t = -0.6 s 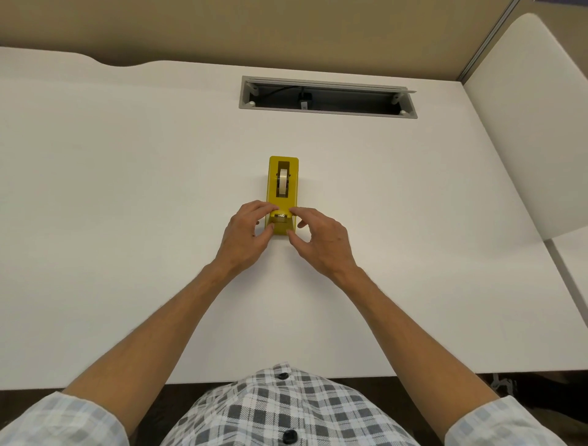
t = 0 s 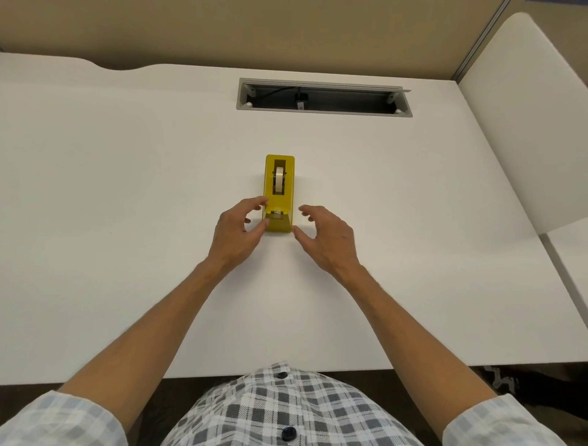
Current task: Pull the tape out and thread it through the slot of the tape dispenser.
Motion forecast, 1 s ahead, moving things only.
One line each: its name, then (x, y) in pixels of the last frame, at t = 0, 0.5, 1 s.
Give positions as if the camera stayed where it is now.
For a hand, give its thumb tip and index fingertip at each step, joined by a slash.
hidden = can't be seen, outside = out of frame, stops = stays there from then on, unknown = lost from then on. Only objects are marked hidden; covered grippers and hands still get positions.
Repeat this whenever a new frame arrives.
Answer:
small clear tape roll: hidden (336, 233) (356, 204)
left hand: (267, 220)/(265, 199) (250, 240)/(248, 223) (249, 239)/(248, 221)
right hand: (297, 227)/(304, 207) (328, 241)/(335, 226) (348, 209)/(359, 198)

